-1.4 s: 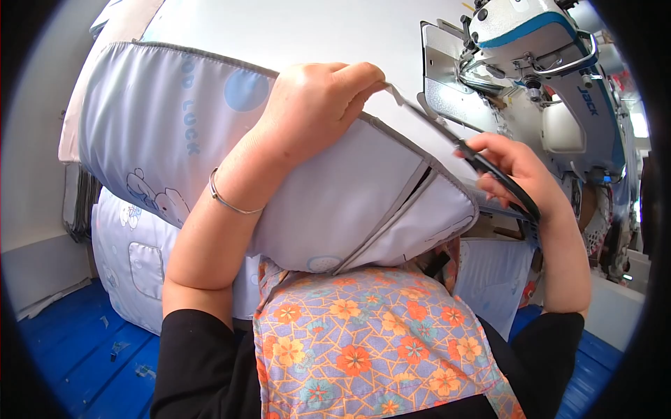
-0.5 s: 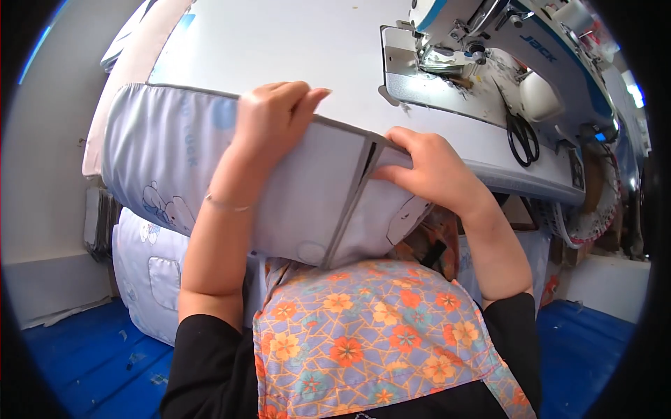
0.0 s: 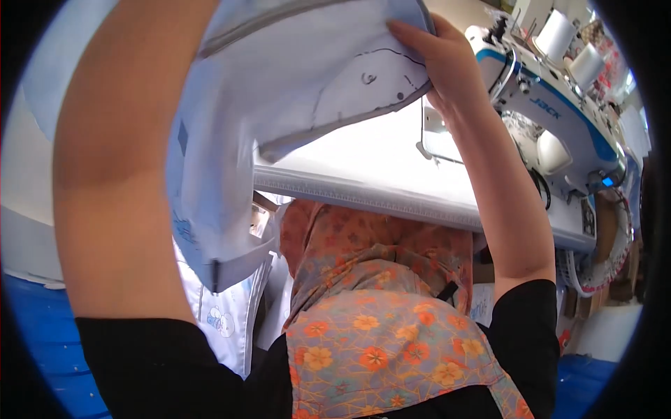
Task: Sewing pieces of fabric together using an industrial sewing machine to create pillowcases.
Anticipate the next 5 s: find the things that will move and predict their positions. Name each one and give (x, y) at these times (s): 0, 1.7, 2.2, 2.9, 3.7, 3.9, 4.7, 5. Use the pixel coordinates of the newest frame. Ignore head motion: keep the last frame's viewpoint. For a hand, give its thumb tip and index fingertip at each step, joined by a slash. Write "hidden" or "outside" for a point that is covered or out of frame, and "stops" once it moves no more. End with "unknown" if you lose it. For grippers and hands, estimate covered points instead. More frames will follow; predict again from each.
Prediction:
black-handled scissors: (537, 183) (537, 183) (523, 192) (500, 168) (465, 152) (458, 150) (482, 161) (545, 205)
printed fabric cover with grey trim: (262, 94) (296, 143) (285, 142) (267, 141) hidden hidden (288, 141) (295, 119)
right hand: (395, 30)/(392, 23) (479, 166)/(475, 165) (532, 215)/(529, 182) (494, 193)/(490, 157) (467, 170)/(464, 133) (462, 166)/(455, 130) (491, 183)/(483, 147) (546, 216)/(547, 195)

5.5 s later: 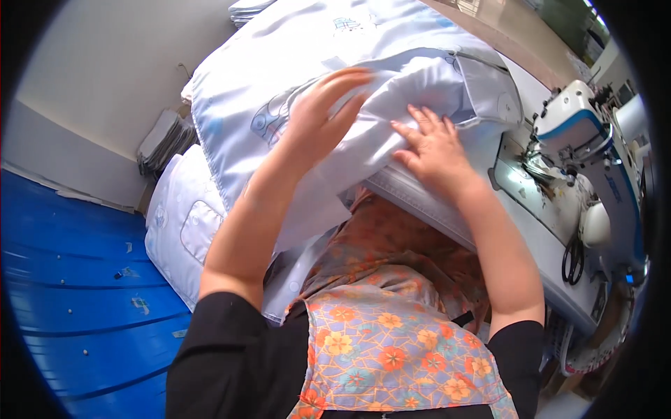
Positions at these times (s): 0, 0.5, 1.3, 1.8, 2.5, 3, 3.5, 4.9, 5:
printed fabric cover with grey trim: (341, 100) (321, 88) (422, 85) (443, 115) (374, 61) (335, 51) (340, 35) (359, 50) (358, 47)
flat lavender cartoon-print fabric panel: (523, 339) (523, 339) (523, 339) (481, 378) (516, 411) (570, 226) (517, 176) (459, 211) (459, 209)
left hand: (354, 103)/(357, 82) (252, 153)/(265, 162) (445, 139)/(446, 135) (446, 158)/(462, 141) (405, 97)/(405, 85) outside outside (423, 110)/(427, 107) (418, 107)/(422, 105)
right hand: (398, 154)/(394, 123) (421, 113)/(413, 105) (426, 258)/(432, 236) (430, 360)/(447, 360) unknown

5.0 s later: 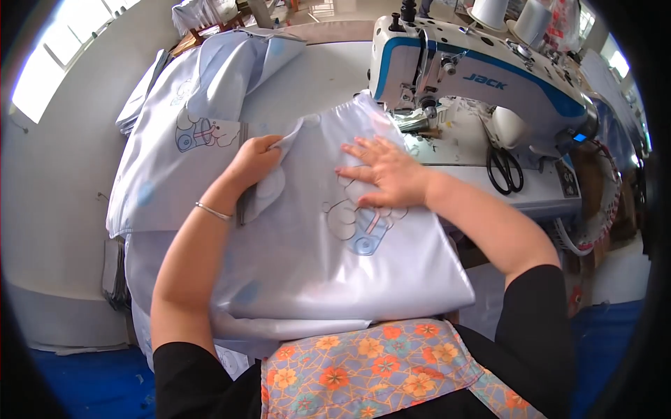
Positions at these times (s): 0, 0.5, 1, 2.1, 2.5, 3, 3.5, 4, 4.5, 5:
printed fabric cover with grey trim: (194, 131) (239, 143) (241, 148) (258, 142) (256, 144) (260, 140) (268, 137) (269, 129) (265, 115) (264, 113)
flat lavender cartoon-print fabric panel: (335, 236) (353, 255) (370, 235) (405, 211) (395, 221) (412, 214) (423, 228) (430, 221) (425, 186) (419, 173)
left hand: (273, 150)/(279, 143) (365, 164)/(361, 161) (356, 161)/(356, 135) (367, 152)/(376, 137) (373, 152)/(382, 135) (380, 145)/(383, 136) (380, 217)/(394, 168) (381, 185)/(392, 156) (376, 158)/(388, 145) (375, 149)/(382, 138)
right hand: (358, 212)/(336, 181) (331, 224)/(318, 200) (375, 192)/(371, 176) (382, 195)/(371, 181) (390, 180)/(380, 171) (396, 173)/(387, 164) (408, 214)/(401, 197) (407, 208)/(398, 195) (392, 207)/(378, 192) (392, 211)/(367, 200)

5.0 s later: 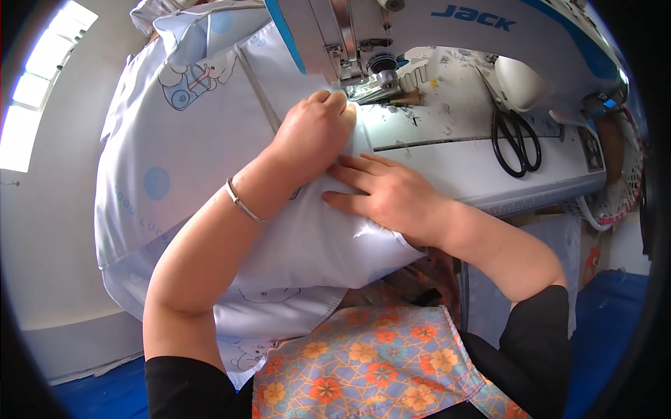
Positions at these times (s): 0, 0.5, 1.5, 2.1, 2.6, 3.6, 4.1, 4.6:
printed fabric cover with grey trim: (189, 120) (190, 115) (191, 119) (173, 120) (192, 150) (185, 165) (186, 173) (188, 172)
flat lavender cartoon-print fabric panel: (304, 251) (294, 265) (288, 269) (278, 287) (288, 322) (290, 290) (300, 289) (308, 284)
left hand: (340, 128)/(348, 112) (332, 138)/(340, 126) (341, 164)/(341, 149) (335, 137)/(333, 131) (371, 143)/(347, 134) (344, 140)/(349, 126) (348, 153)/(352, 124) (350, 157)/(356, 123)
right hand: (364, 209)/(331, 199) (378, 226)/(329, 220) (367, 223)/(327, 211) (260, 224)/(242, 209) (388, 289)/(380, 280) (385, 224)/(367, 209) (384, 193)/(373, 184) (392, 239)/(377, 225)

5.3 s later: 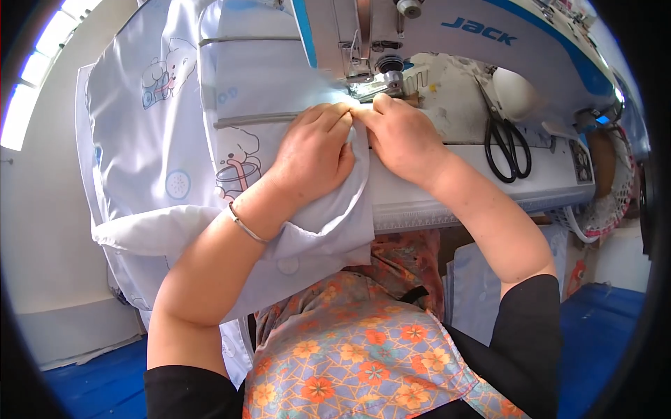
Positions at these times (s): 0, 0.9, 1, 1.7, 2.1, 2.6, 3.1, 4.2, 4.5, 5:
printed fabric cover with grey trim: (194, 136) (195, 130) (195, 131) (232, 189) (260, 177) (297, 174) (487, 295) (292, 228) (296, 247) (272, 214)
flat lavender cartoon-print fabric panel: (299, 262) (301, 252) (301, 252) (313, 257) (326, 252) (338, 270) (312, 247) (169, 240) (159, 241) (155, 235)
left hand: (342, 144)/(348, 117) (343, 132)/(348, 107) (343, 131)/(348, 107) (330, 172)/(339, 155) (348, 175)/(353, 159) (346, 190)/(350, 184) (278, 192)/(291, 174) (324, 205)/(330, 183) (347, 219)/(360, 195) (346, 205)/(354, 184)
right hand: (375, 126)/(357, 113) (371, 129)/(354, 112) (371, 130)/(354, 112) (380, 209)/(363, 191) (377, 194)/(365, 182) (377, 214)/(365, 200) (377, 219)/(359, 194) (376, 198)/(365, 185) (379, 203)/(367, 192) (384, 190)/(370, 178)

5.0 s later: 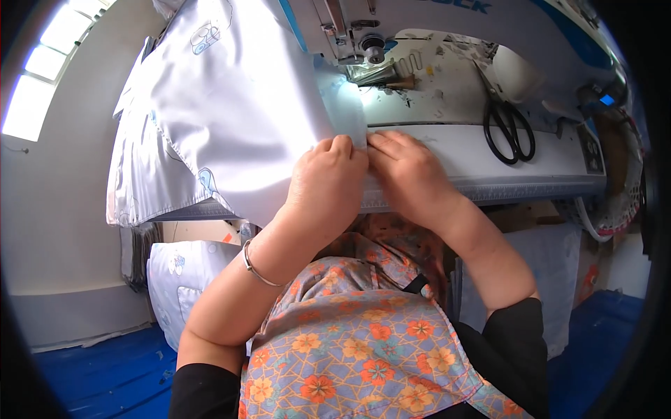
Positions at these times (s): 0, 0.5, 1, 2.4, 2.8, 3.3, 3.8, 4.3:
black-handled scissors: (504, 122) (504, 122) (504, 122) (356, 160) (519, 143) (538, 135) (413, 161) hidden
printed fabric cover with grey trim: (236, 105) (223, 86) (228, 58) (193, 62) (211, 64) (181, 23) hidden hidden
flat lavender cartoon-print fabric panel: (163, 183) (160, 170) (166, 148) (175, 139) (176, 127) hidden hidden hidden
left hand: (344, 174)/(353, 155) (352, 156)/(354, 141) (343, 118)/(350, 100) (280, 122)/(291, 100) (223, 185)/(202, 151) (274, 117)/(269, 84) (261, 300)/(250, 298) (289, 251)/(293, 251)
right hand: (381, 161)/(367, 148) (378, 132)/(365, 122) (378, 111)/(364, 95) (337, 143)/(334, 146) (493, 159)/(499, 132) (478, 157)/(485, 140) (309, 209)/(256, 190) (292, 208)/(231, 200)

